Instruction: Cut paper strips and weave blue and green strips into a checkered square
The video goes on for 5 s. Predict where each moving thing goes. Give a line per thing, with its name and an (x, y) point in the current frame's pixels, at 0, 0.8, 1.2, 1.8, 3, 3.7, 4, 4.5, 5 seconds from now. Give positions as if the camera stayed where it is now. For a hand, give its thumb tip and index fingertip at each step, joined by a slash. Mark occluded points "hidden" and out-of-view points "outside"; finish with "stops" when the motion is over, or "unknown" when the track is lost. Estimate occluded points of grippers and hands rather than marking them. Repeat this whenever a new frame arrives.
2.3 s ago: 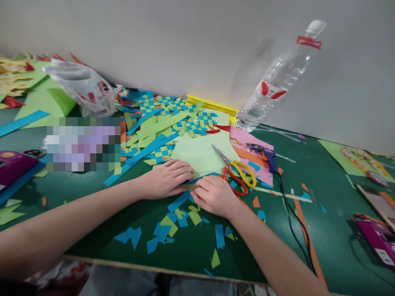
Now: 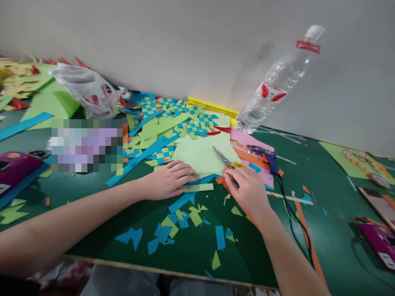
scissors with red and yellow handles: (230, 167) (230, 168) (229, 168) (230, 164) (229, 161) (223, 179) stops
light green paper strip: (197, 187) (197, 187) (194, 185) (191, 184) (185, 176) (189, 175) (188, 178) stops
left hand: (188, 190)/(196, 182) (188, 190)/(198, 182) (181, 185)/(197, 187) (187, 193)/(197, 183) (182, 177)/(192, 170) (182, 176)/(185, 174) (181, 174)/(193, 172) (178, 173)/(194, 177) (179, 174)/(194, 177)
right hand: (226, 175)/(225, 175) (231, 175)/(239, 171) (231, 175)/(238, 170) (230, 173)/(240, 164) (230, 174)/(238, 158) (228, 190)/(227, 170) (228, 190)/(225, 172) (228, 188)/(224, 170) (231, 189)/(225, 173)

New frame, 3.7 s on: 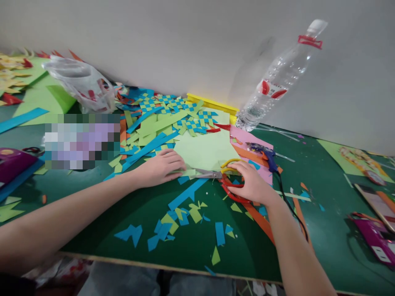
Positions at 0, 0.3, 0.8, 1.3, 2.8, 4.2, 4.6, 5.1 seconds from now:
left hand: (182, 173)/(184, 171) (181, 172)/(192, 169) (178, 171)/(193, 174) (179, 171)/(193, 174) (180, 168)/(192, 164) (183, 172)/(192, 164) (183, 171)/(193, 167) (180, 172)/(194, 173)
right hand: (228, 187)/(227, 168) (228, 187)/(225, 169) (227, 185)/(223, 167) (230, 186)/(225, 171) (232, 179)/(231, 164) (232, 187)/(228, 170) stops

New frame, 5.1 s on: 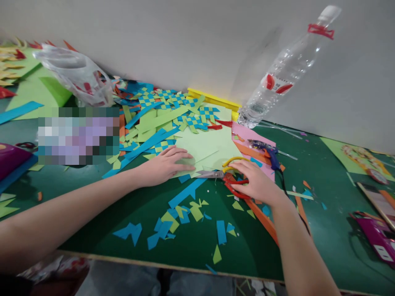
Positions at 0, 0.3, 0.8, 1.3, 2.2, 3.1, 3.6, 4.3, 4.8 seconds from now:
scissors with red and yellow handles: (223, 175) (225, 175) (226, 177) (221, 176) (219, 177) (216, 178) (214, 178) (218, 179) (220, 177)
left hand: (180, 169)/(195, 170) (180, 169)/(194, 170) (181, 169)/(195, 170) (181, 169)/(195, 170) (181, 170)/(194, 171) (181, 169)/(194, 171) (181, 169)/(194, 171) (182, 170)/(189, 172) (184, 177)/(194, 172)
right hand: (231, 184)/(227, 167) (233, 184)/(227, 167) (235, 185)/(230, 170) (228, 185)/(225, 170) (225, 186)/(222, 171) (223, 187)/(220, 171) (220, 188)/(217, 173) (224, 188)/(222, 172) (228, 185)/(225, 171)

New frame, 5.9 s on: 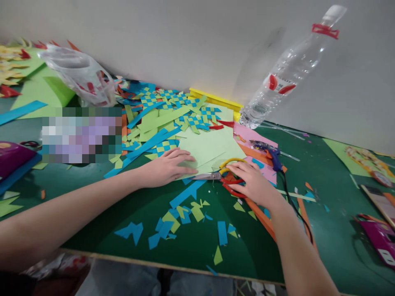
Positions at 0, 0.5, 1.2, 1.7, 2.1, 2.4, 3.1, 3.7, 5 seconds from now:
right hand: (229, 183)/(224, 169) (229, 185)/(224, 170) (227, 186)/(222, 171) (223, 188)/(220, 173) (223, 189)/(220, 174) (221, 189)/(219, 175) (222, 189)/(220, 175) (229, 187)/(226, 173) (225, 188)/(223, 174)

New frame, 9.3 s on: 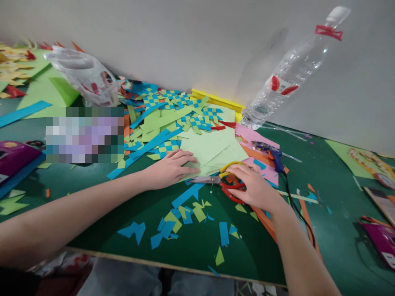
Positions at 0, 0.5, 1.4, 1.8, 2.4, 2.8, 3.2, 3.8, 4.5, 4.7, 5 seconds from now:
light green paper strip: (194, 175) (193, 176) (191, 176) (188, 177) (186, 178) (186, 178) (186, 178) (186, 177) (192, 176) stops
left hand: (187, 173)/(199, 173) (189, 174)/(199, 173) (188, 175)/(195, 174) (188, 172)/(197, 173) (188, 173)/(197, 173) (187, 173)/(197, 173) (187, 173)/(197, 173) (186, 173)/(197, 173) (193, 170)/(200, 163) (190, 171)/(195, 171) (188, 172)/(197, 171)

